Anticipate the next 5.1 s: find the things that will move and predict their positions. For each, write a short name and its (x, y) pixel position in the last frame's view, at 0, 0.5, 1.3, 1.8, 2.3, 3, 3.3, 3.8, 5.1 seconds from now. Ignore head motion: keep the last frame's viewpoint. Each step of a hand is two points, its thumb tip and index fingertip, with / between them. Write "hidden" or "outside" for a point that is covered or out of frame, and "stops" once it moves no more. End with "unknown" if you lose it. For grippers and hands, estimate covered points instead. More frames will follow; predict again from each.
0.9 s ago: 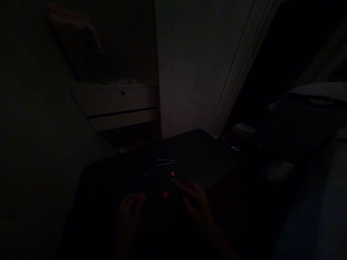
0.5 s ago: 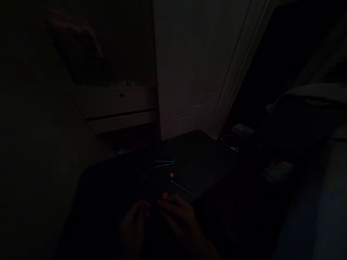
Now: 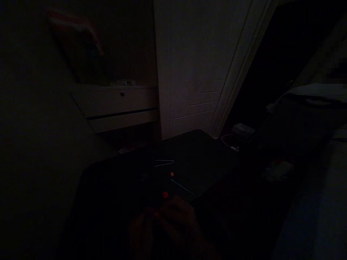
small red bead: (156, 214) (150, 206) (145, 204) (146, 204) (145, 204) (145, 204) (146, 204) (146, 204) (161, 221)
left hand: (154, 206)/(156, 222) (151, 208)/(148, 208) (147, 207)/(143, 206) (147, 208)/(143, 206) (147, 207)/(143, 207) (148, 207)/(143, 206) (147, 207)/(143, 206) (147, 207)/(143, 206) (158, 215)/(159, 221)
right hand: (157, 217)/(154, 218) (176, 205)/(166, 199) (168, 227)/(161, 210) (167, 233)/(162, 206) (167, 232)/(162, 206) (171, 233)/(170, 213) (170, 234)/(167, 200) (168, 244)/(179, 182) (162, 225)/(155, 218)

